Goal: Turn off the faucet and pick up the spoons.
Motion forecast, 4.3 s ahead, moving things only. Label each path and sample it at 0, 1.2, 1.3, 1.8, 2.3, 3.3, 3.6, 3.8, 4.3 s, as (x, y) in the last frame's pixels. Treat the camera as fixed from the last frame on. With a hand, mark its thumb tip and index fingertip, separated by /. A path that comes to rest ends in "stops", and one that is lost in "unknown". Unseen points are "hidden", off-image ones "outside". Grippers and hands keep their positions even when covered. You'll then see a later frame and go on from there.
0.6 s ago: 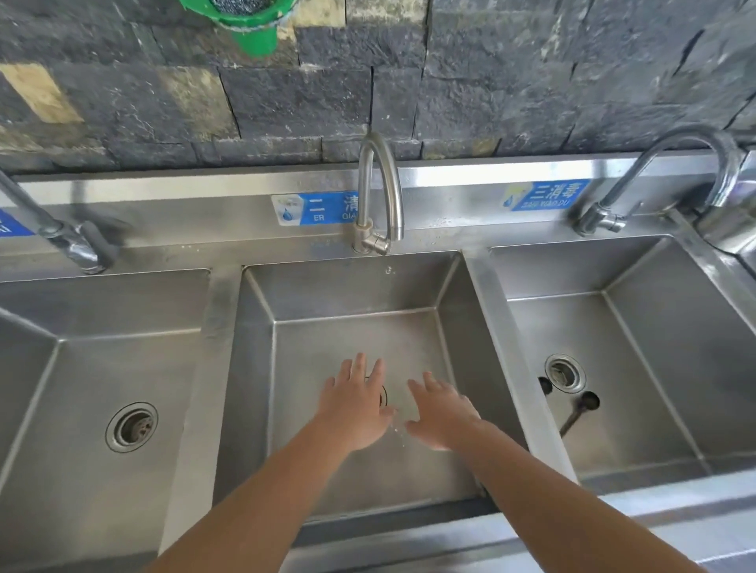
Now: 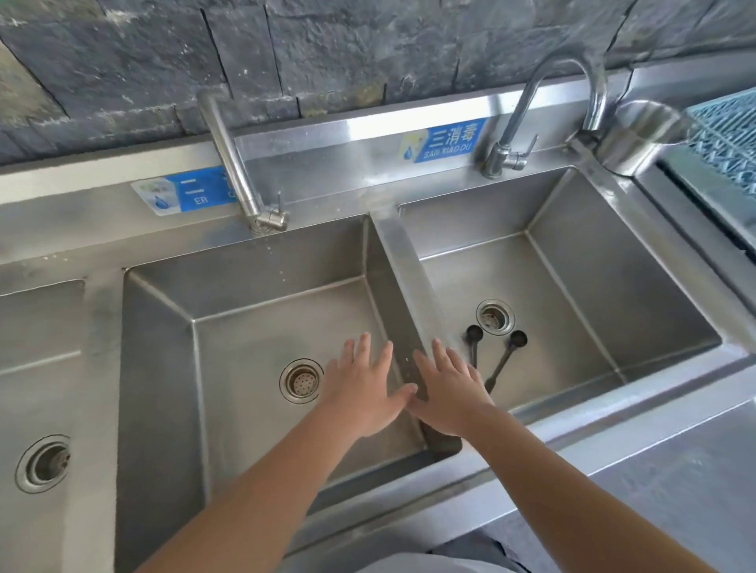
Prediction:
dark brown long-handled spoon: (474, 357) (474, 363) (472, 364) (483, 345) (496, 313) (504, 332) (515, 338) (517, 351) (571, 543)
dark brown long-handled spoon: (502, 363) (503, 361) (501, 363) (504, 344) (540, 319) (553, 331) (559, 341) (569, 356) outside
left hand: (414, 382)/(388, 337) (485, 359)/(476, 356) (479, 357)/(473, 354) (489, 336)/(496, 335) (508, 298)/(510, 295) (520, 318)/(520, 313) (532, 324)/(536, 319) (534, 338)/(539, 334) (608, 545)/(613, 549)
right hand: (405, 390)/(415, 346) (507, 357)/(503, 358) (506, 359)/(503, 359) (508, 339)/(506, 344) (536, 308)/(531, 306) (543, 317)/(549, 323) (547, 324)/(557, 333) (558, 336)/(562, 345) outside

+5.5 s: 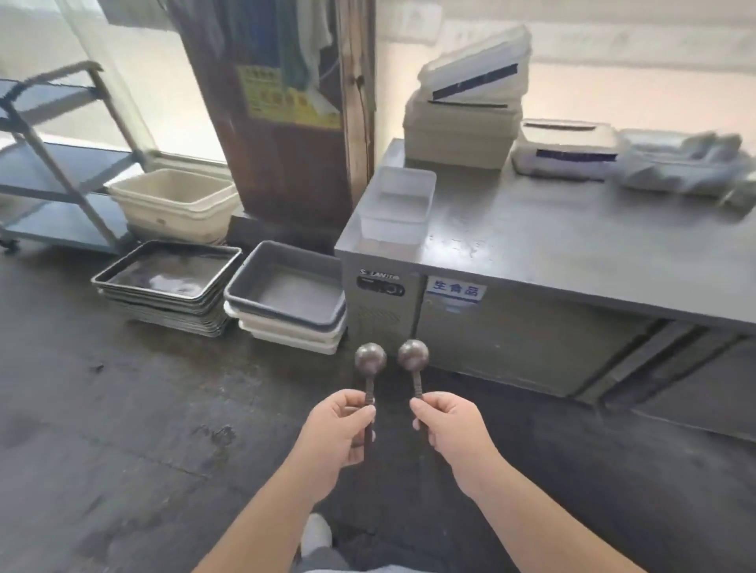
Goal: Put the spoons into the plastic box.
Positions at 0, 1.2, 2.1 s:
dark brown long-handled spoon: (369, 408) (391, 192) (388, 214)
dark brown long-handled spoon: (421, 404) (414, 195) (408, 214)
left hand: (373, 412)/(374, 407) (393, 186)/(396, 183) (387, 211)/(388, 208)
right hand: (411, 403)/(408, 413) (414, 197)/(407, 189) (409, 217)/(409, 214)

